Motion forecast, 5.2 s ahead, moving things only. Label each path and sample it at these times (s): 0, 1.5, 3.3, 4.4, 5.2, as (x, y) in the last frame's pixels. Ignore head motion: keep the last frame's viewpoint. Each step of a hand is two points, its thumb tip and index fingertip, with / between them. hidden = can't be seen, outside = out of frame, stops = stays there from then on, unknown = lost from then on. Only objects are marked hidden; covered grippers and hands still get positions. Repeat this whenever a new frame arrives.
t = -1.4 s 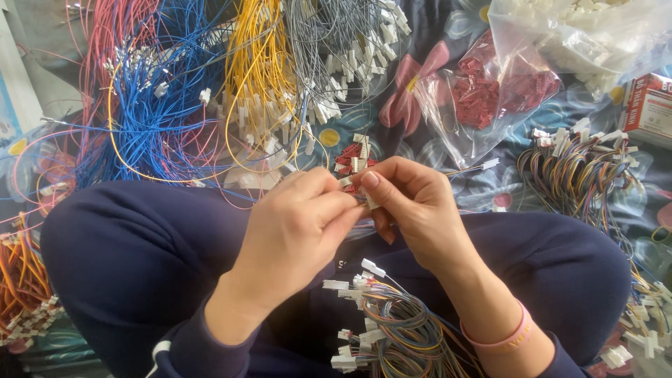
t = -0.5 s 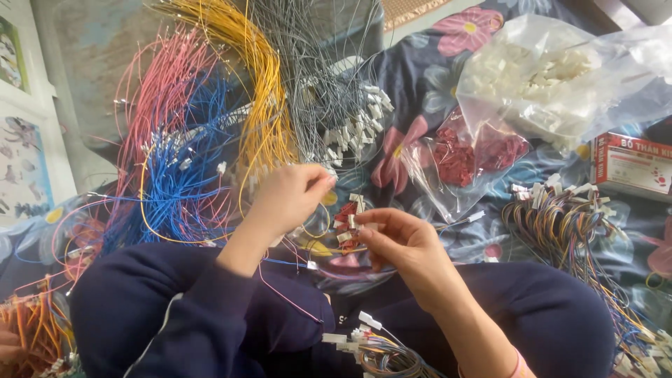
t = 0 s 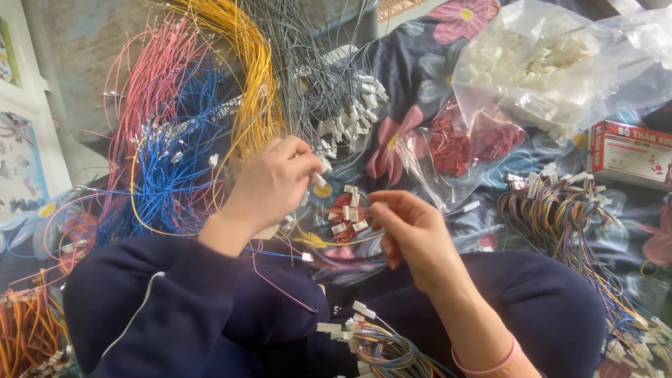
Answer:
multicolored wire harness with white connectors: (376, 226) (482, 201) (443, 213) (332, 269) (340, 268)
gray wire with white plug: (318, 181) (404, 232) (93, 294) hidden hidden
left hand: (310, 173)/(315, 175) (319, 262)/(313, 256) outside (315, 283)/(313, 295) (320, 284)/(337, 280)
right hand: (374, 207)/(371, 197) (527, 193)/(506, 175) (471, 168)/(487, 190) (352, 264)/(340, 255) (357, 258)/(346, 251)

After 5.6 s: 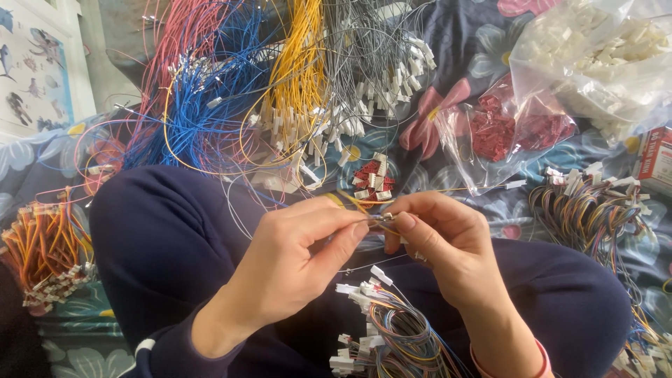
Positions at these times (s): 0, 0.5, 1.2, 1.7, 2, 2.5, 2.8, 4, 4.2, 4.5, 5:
multicolored wire harness with white connectors: (380, 219) (398, 221) (396, 226) (395, 229) (393, 231) (392, 228) (391, 228) (384, 233) (377, 251) (364, 305) (396, 231)
left hand: (362, 230)/(372, 224) (367, 231)/(384, 216) (372, 224)/(367, 236) (375, 225)/(374, 239) (379, 227)/(375, 240) (371, 223)/(381, 207) (367, 222)/(360, 235) (372, 226)/(365, 238) (357, 204)/(350, 227) (358, 173)/(360, 177) (374, 170)/(376, 174)
right hand: (401, 219)/(388, 217) (421, 205)/(403, 202) (413, 206)/(397, 211) (402, 213)/(388, 216) (400, 216)/(382, 221) (401, 216)/(391, 211) (406, 211)/(390, 214) (388, 218)/(380, 226) (385, 246)/(381, 254) (378, 339)/(376, 328) (394, 207)/(389, 210)

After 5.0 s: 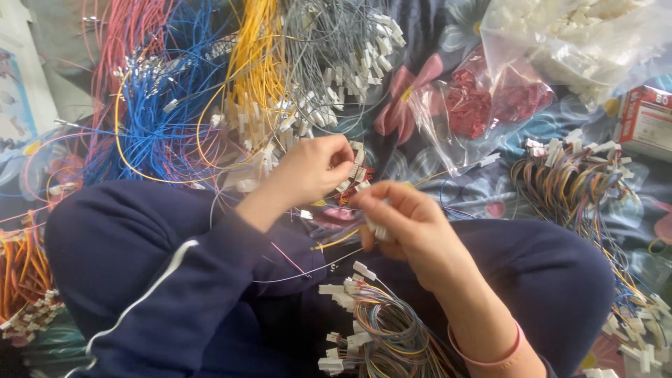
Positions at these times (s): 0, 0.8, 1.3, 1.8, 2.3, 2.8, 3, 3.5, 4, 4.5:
multicolored wire harness with white connectors: (368, 229) (359, 226) (373, 223) (366, 221) (357, 214) (359, 218) (360, 220) (347, 234) (350, 228) (369, 191)
small red connector clip: hidden hidden (360, 208) (347, 205) (347, 211) (351, 218) (351, 220) (338, 234) hidden hidden
left hand: (346, 163)/(349, 167) (351, 198)/(364, 188) (362, 225)/(372, 191) (350, 226)/(356, 182) (351, 233)/(356, 188) (353, 241)/(359, 192) (350, 241)/(361, 192) (343, 255)/(366, 211) (351, 236)/(353, 219) (386, 191)/(382, 186)
right hand: (363, 204)/(359, 207) (360, 205)/(347, 215) (370, 206)/(363, 214) (366, 206)/(344, 209) (361, 212)/(356, 228) (363, 215)/(364, 234) (363, 217)/(367, 239) (350, 230)/(346, 254) (363, 215)/(356, 246) (395, 183)/(375, 164)

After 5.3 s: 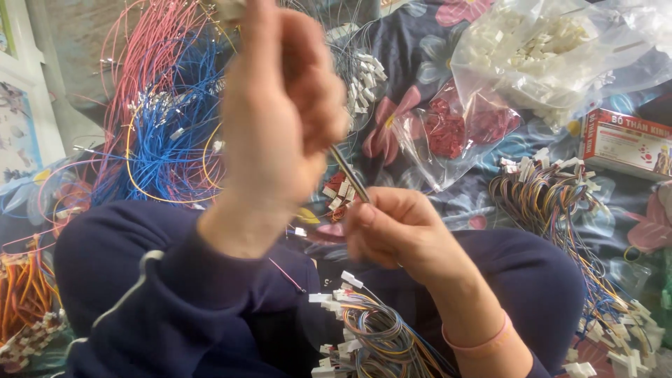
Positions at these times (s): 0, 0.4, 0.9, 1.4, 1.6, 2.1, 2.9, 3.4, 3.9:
multicolored wire harness with white connectors: (349, 173) (358, 159) (344, 169) (328, 178) (367, 170) (362, 175) (369, 192) (369, 193) (368, 197)
left hand: outside/(304, 60) (256, 111)/(286, 148) (364, 226)/(367, 227) (335, 216)/(348, 186) (366, 217)/(376, 216) (352, 119)/(385, 142) (348, 177)/(361, 153) (354, 179)/(364, 184) (355, 188)/(357, 201)
right hand: (362, 210)/(351, 226) (408, 160)/(397, 176) (365, 173)/(353, 179) (354, 181)/(350, 168) (420, 155)/(410, 158) (373, 179)/(374, 215) (367, 185)/(358, 177) (374, 177)/(372, 171) (363, 185)/(363, 180)

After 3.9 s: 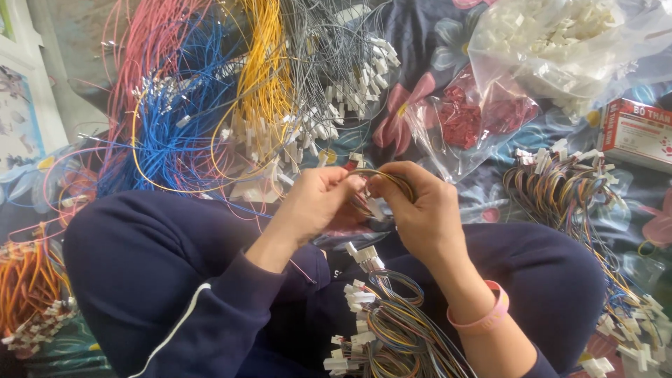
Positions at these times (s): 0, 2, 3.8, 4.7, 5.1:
multicolored wire harness with white connectors: (378, 189) (421, 368) (379, 305) hidden hidden
bundle of blue and pink wires: (166, 100) (166, 100) (166, 100) (166, 100) (162, 78)
left hand: (367, 180)/(368, 193) (385, 325)/(395, 330) (196, 121)/(199, 113) (208, 172)/(212, 169) (194, 119)/(131, 78)

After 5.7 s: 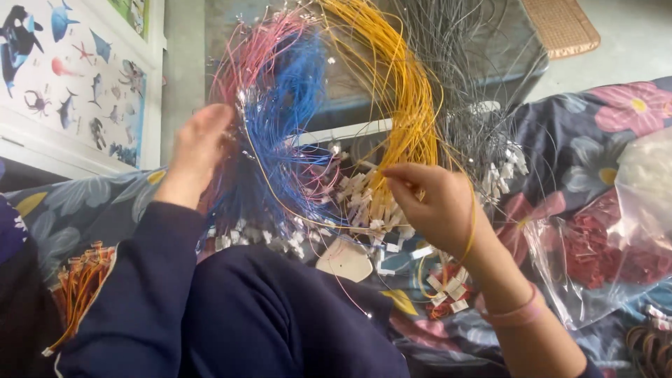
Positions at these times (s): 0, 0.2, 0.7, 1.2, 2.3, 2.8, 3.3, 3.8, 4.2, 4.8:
bundle of blue and pink wires: (271, 136) (271, 134) (250, 145) (250, 140) stops
blue and pink wire pair with white connector: hidden hidden hidden hidden hidden hidden (326, 265) outside outside outside
left hand: (234, 111)/(225, 112) (261, 170)/(244, 169) (180, 170)/(179, 173) (214, 158)/(207, 157) (289, 242)/(301, 247) (289, 224)/(303, 226) (280, 219)/(294, 221) (257, 209)/(287, 198) (347, 210)/(354, 211) (407, 234)/(400, 227)
right hand: (388, 186)/(379, 178) (314, 194)/(328, 152) (315, 189)/(311, 178) (260, 184)/(281, 146) (404, 226)/(397, 234) (298, 262)/(313, 250) (309, 271)/(319, 264) outside outside/(542, 377) outside/(546, 376)

